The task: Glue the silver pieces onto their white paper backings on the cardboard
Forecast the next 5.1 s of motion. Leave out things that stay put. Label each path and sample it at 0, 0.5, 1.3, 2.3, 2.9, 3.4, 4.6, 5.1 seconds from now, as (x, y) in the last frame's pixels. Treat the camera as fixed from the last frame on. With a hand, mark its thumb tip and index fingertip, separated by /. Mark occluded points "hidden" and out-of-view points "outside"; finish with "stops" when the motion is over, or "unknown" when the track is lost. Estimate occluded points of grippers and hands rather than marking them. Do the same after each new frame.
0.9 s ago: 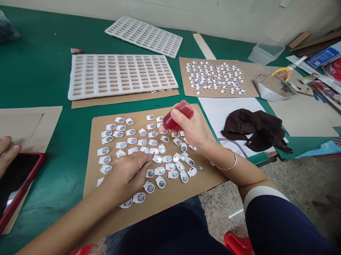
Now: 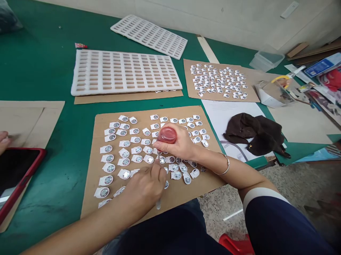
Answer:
red glue squeeze bottle: (167, 137) (167, 136) (167, 136) (167, 134) (169, 133) (171, 135) (193, 148) (185, 154)
metal tweezers: (159, 181) (159, 181) (158, 182) (158, 181) (153, 183) (145, 171) (142, 147) (139, 147)
left hand: (151, 174)/(160, 174) (151, 174)/(161, 173) (149, 175)/(160, 174) (151, 174)/(162, 171) (151, 171)/(158, 171) (154, 163)/(156, 166) (152, 150)/(150, 154) (152, 150)/(150, 153)
right hand: (152, 146)/(161, 137) (152, 146)/(161, 136) (152, 145)/(161, 136) (154, 142)/(160, 133) (156, 142)/(162, 132) (157, 142)/(165, 134) (180, 152)/(187, 140) (174, 155)/(181, 148)

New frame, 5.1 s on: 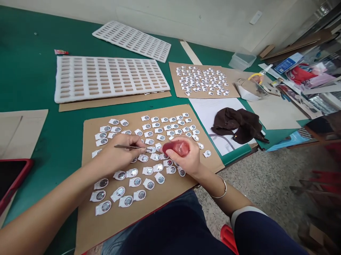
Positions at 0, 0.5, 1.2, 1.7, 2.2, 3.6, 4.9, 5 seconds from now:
red glue squeeze bottle: (176, 148) (174, 149) (174, 150) (174, 150) (174, 151) (172, 151) (190, 134) (189, 133)
metal tweezers: (132, 147) (132, 147) (132, 148) (132, 148) (132, 147) (132, 147) (135, 172) (135, 173)
left hand: (145, 149)/(143, 152) (145, 150)/(143, 153) (146, 150)/(143, 153) (146, 150)/(144, 152) (147, 150)/(143, 152) (146, 150)/(143, 152) (149, 166)/(151, 163) (149, 165)/(151, 163)
right hand: (167, 150)/(172, 143) (165, 152)/(170, 143) (164, 153)/(170, 145) (164, 153)/(170, 145) (164, 153)/(169, 145) (163, 154)/(168, 145) (192, 127)/(189, 126) (192, 128)/(189, 125)

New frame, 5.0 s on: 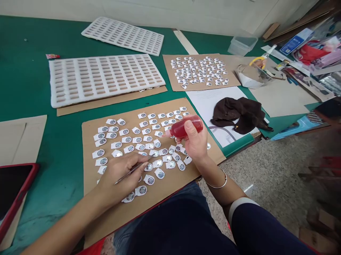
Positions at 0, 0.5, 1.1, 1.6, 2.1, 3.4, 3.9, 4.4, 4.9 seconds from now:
red glue squeeze bottle: (184, 127) (176, 131) (165, 140) (164, 140) (164, 140) (164, 140) (165, 139) (167, 139) (167, 142)
metal tweezers: (133, 170) (138, 172) (152, 184) stops
left hand: (147, 162)/(149, 160) (148, 163)/(151, 165) (147, 178)/(157, 173) (147, 178)/(157, 175) (147, 178)/(158, 175) (150, 177)/(158, 174) (151, 175)/(159, 172) (149, 176)/(158, 176) (144, 180)/(155, 181)
right hand: (186, 122)/(184, 120) (166, 133)/(173, 124) (154, 144)/(161, 135) (151, 145)/(159, 136) (152, 145)/(159, 137) (152, 144)/(160, 137) (154, 142)/(160, 135) (155, 142)/(163, 135) (157, 145)/(165, 138)

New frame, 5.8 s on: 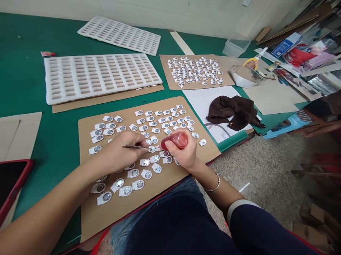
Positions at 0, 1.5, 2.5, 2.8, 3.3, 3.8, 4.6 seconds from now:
red glue squeeze bottle: (175, 142) (171, 147) (171, 147) (171, 147) (168, 148) (171, 146) (211, 107)
metal tweezers: (137, 147) (134, 147) (134, 147) (135, 146) (135, 147) (134, 146) (23, 145)
left hand: (149, 149)/(146, 154) (147, 149)/(144, 153) (146, 150)/(145, 153) (146, 149)/(145, 153) (146, 150)/(144, 153) (145, 150)/(144, 154) (59, 138)/(61, 139)
right hand: (166, 143)/(173, 135) (162, 150)/(168, 142) (161, 150)/(168, 142) (161, 150)/(167, 142) (160, 151)/(165, 143) (165, 146)/(170, 139) (219, 97)/(214, 102)

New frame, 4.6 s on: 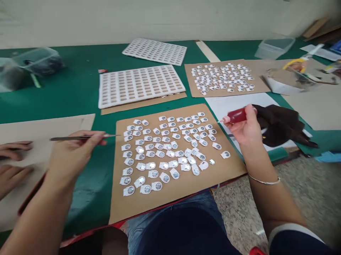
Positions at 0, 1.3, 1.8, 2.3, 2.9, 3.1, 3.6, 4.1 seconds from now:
red glue squeeze bottle: (238, 115) (240, 123) (243, 122) stops
metal tweezers: (84, 137) (114, 134) (97, 142) (104, 147) (105, 146) (107, 146) (113, 144) (101, 158)
left hand: (104, 135)/(105, 135) (123, 135)/(122, 138) (116, 141)/(114, 144) (116, 146)/(115, 149) (117, 145)/(116, 148) (119, 146)/(118, 150) (122, 145)/(121, 150) (117, 156)/(116, 159)
right hand: (248, 105)/(241, 110) (253, 115)/(244, 117) (257, 116)/(246, 118) (258, 116)/(246, 118) (259, 117)/(246, 118) (258, 117)/(245, 118) (259, 116)/(244, 119) (259, 115)/(242, 119)

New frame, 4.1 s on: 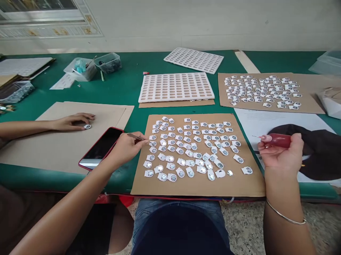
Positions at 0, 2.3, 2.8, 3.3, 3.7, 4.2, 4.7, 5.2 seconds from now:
red glue squeeze bottle: (278, 140) (272, 130) (251, 125) (229, 119) (209, 114) (209, 118) (204, 121) (189, 133)
metal tweezers: (138, 138) hidden (122, 128) (139, 131) (166, 151) (167, 148) (170, 155) (179, 171)
cardboard sheet with rows of silver pieces on white backings: (194, 149) (194, 149) (180, 142) (175, 137) stops
right hand: (302, 137)/(277, 136) (286, 116)/(272, 122) (262, 114)/(256, 119) unknown

